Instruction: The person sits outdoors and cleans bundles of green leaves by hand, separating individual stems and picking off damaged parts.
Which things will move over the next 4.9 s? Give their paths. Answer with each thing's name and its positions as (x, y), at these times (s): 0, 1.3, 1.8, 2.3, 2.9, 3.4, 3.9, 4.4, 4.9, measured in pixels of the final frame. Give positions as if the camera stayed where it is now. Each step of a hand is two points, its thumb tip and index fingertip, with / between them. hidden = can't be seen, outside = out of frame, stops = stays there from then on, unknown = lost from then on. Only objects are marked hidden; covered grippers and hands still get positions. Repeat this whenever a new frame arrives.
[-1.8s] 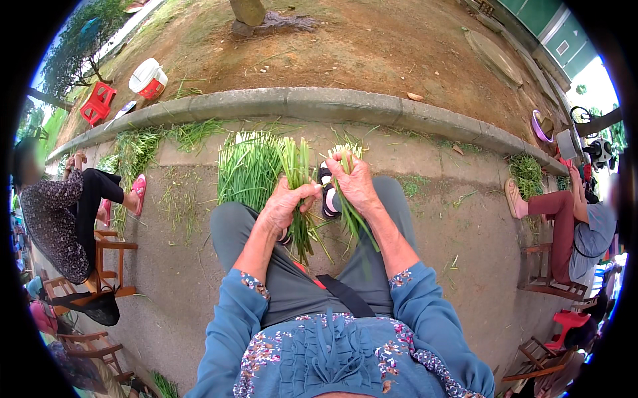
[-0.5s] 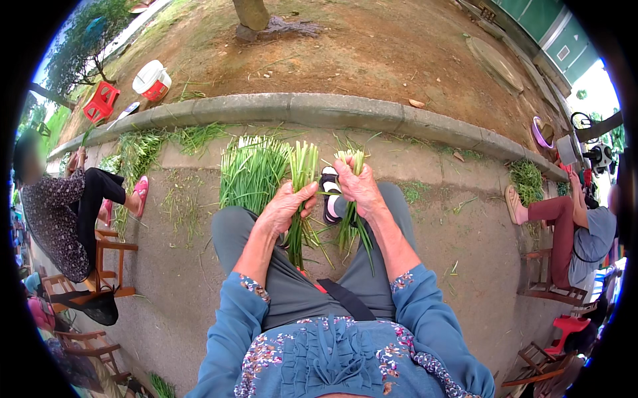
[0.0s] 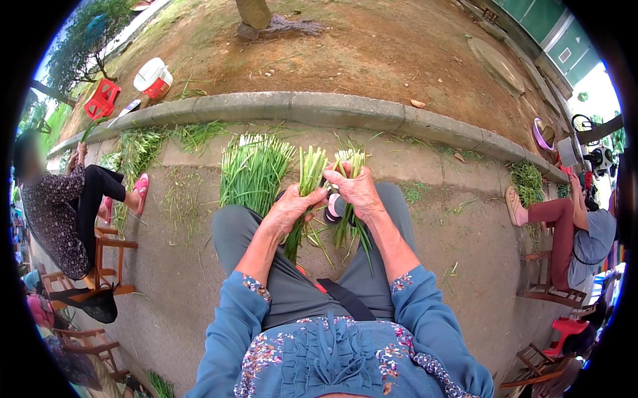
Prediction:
bunch of green leafy stems: (306, 193) (292, 189) (304, 193) (296, 192) (306, 194) (301, 196) (292, 195) (296, 195) (303, 198)
bunch of green leafy stems: (352, 199) (360, 193) (349, 197) (359, 191) (349, 194) (360, 194) (378, 185) (370, 183) (348, 193)
left hand: (326, 189)/(324, 201) (311, 177)/(316, 182) (324, 183)/(327, 177) (315, 179)/(320, 185) (326, 190)/(326, 202) (318, 182)/(323, 194) (307, 175)/(311, 189) (307, 168)/(318, 188) (315, 179)/(326, 196)
right hand: (327, 173)/(330, 174) (360, 153)/(351, 157) (338, 167)/(331, 172) (371, 150)/(361, 151) (328, 172)/(329, 171) (354, 154)/(350, 157) (401, 141)/(391, 143) (395, 140)/(385, 141) (342, 159)/(338, 168)

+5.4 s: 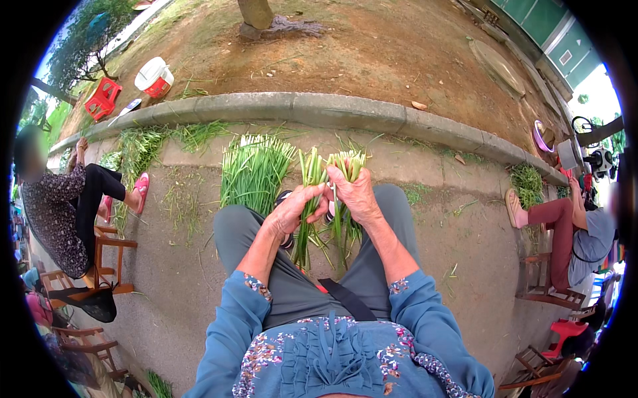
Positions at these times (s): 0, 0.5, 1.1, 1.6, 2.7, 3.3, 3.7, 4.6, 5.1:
bunch of green leafy stems: (308, 201) (300, 201) (294, 199) (304, 201) (305, 202) (311, 200) stops
bunch of green leafy stems: (345, 201) (352, 196) (363, 189) (347, 198) (356, 201) (350, 203) (358, 200) (356, 203) (347, 205)
left hand: (323, 183)/(329, 202) (313, 174)/(322, 189) (310, 178)/(316, 192) (322, 183)/(330, 195) (321, 184)/(320, 197) (325, 186)/(330, 200) (312, 176)/(321, 190) (319, 179)/(330, 190) (317, 176)/(328, 186)
right hand: (330, 167)/(331, 173) (354, 155)/(349, 167) (384, 147)/(375, 151) (335, 164)/(331, 172) (360, 153)/(351, 163) (326, 173)/(330, 172) (352, 156)/(353, 155) (356, 156)/(350, 161) (330, 168)/(328, 169)

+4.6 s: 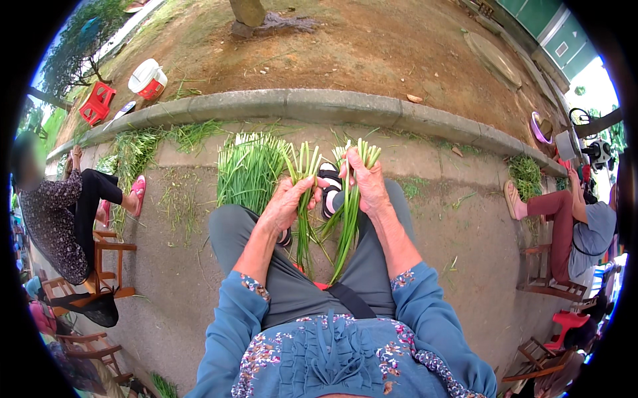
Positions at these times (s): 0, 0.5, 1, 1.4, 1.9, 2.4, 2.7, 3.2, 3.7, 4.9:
left hand: (314, 175)/(325, 186) (311, 173)/(323, 183) (319, 177)/(327, 187) (313, 174)/(325, 183) (315, 177)/(326, 186) (323, 180)/(325, 195) (320, 178)/(330, 190) (308, 174)/(316, 190) (311, 178)/(320, 191) (296, 171)/(306, 185)
right hand: (350, 151)/(345, 157) (324, 164)/(322, 165) (325, 167)/(325, 175) (338, 158)/(336, 164) (340, 157)/(339, 163) (324, 166)/(322, 171) (332, 160)/(329, 165) (352, 151)/(346, 158) (346, 154)/(341, 160) (353, 152)/(350, 154)

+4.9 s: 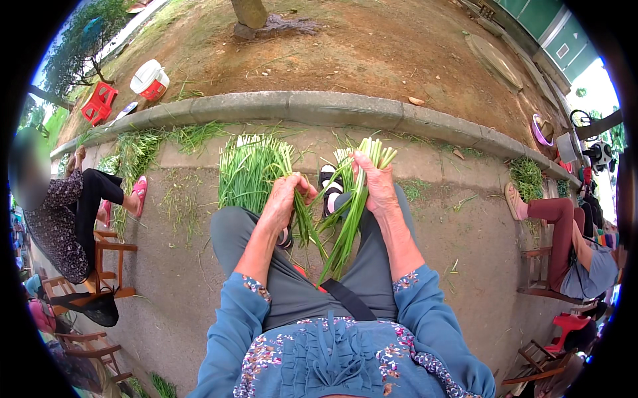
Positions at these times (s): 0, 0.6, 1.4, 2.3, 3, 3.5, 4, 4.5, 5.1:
bunch of green leafy stems: (297, 199) (304, 198) (303, 197) (304, 187) (281, 178) (304, 199) (312, 205) (307, 204) (302, 199)
left hand: (299, 173)/(309, 187) (326, 189)/(325, 187) (324, 188)/(325, 190) (326, 188)/(323, 188) (299, 175)/(297, 177) (324, 186)/(327, 185) (324, 182)/(335, 192) (310, 176)/(320, 185) (305, 173)/(319, 180)
right hand: (356, 154)/(354, 157) (343, 161)/(344, 164) (335, 166)/(336, 173) (329, 174)/(331, 182) (339, 173)/(340, 177) (335, 168)/(336, 168) (331, 172)/(331, 172) (339, 165)/(340, 167) (353, 158)/(349, 159)

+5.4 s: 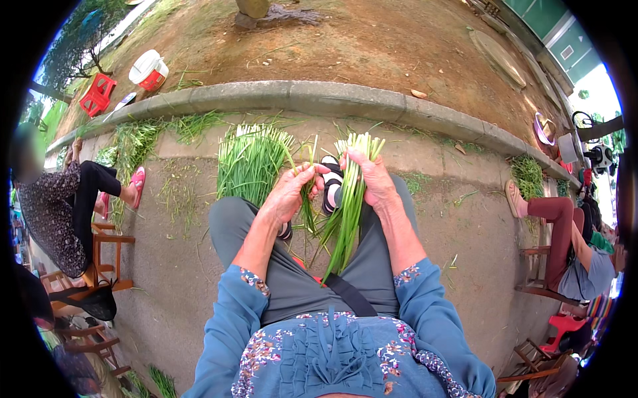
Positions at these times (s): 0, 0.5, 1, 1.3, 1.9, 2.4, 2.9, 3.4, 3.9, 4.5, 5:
bunch of green leafy stems: (306, 191) (308, 188) (307, 194) (300, 194) (299, 195) (310, 194) (313, 205) hidden hidden hidden hidden
bunch of green leafy stems: (352, 197) (347, 196) (351, 194) (358, 189) (362, 190) (343, 198) (347, 194) (357, 186) (353, 186) (347, 175) (347, 165)
left hand: (313, 166)/(327, 173) (326, 176)/(332, 184) (322, 172)/(330, 187) (317, 170)/(321, 187) (304, 167)/(317, 177) (325, 188)/(328, 190) (330, 178)/(336, 179) (321, 179)/(313, 198) (321, 175)/(313, 173) (310, 162)/(300, 166) (326, 167)/(359, 206)
right hand: (350, 149)/(346, 151) (332, 157)/(335, 164) (347, 148)/(348, 151) (374, 139)/(370, 141) (367, 144)/(360, 149) (322, 172)/(322, 166) (337, 155)/(339, 155) (367, 139)/(362, 142) (369, 136)/(366, 140) (371, 134)/(360, 138) (349, 144)/(343, 146)

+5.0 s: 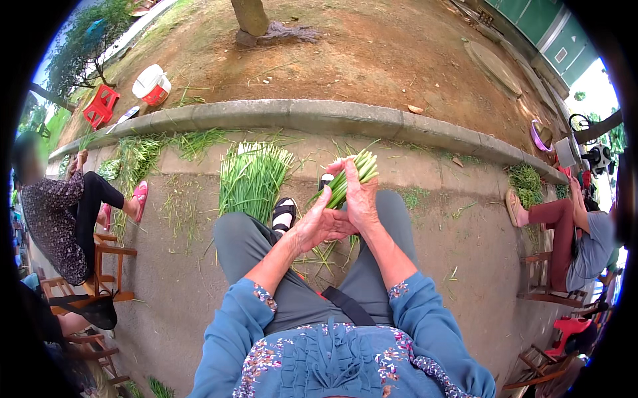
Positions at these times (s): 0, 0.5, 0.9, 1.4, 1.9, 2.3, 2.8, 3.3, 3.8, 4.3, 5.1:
bunch of green leafy stems: (345, 182) (307, 184) (283, 170) (255, 166) (304, 171) (330, 178) (316, 174) (313, 177) (314, 177) (309, 178) (304, 181)
left hand: (324, 185)/(357, 222) (287, 174)/(325, 185) (294, 173)/(304, 174) (261, 162)/(271, 158) (315, 189)/(322, 194) (335, 210)/(336, 216) (317, 188)/(325, 201) (321, 192)/(321, 202) (321, 191)/(319, 202) (316, 187)/(321, 195) (314, 188)/(317, 195)
right hand: (346, 163)/(340, 165) (299, 239)/(293, 234) (301, 241)/(288, 228) (362, 183)/(330, 184) (325, 183)/(303, 193) (323, 189)/(314, 193) (334, 172)/(336, 193) (325, 178)/(333, 184) (327, 179)/(331, 183) (328, 178)/(331, 179) (318, 197)/(319, 195)

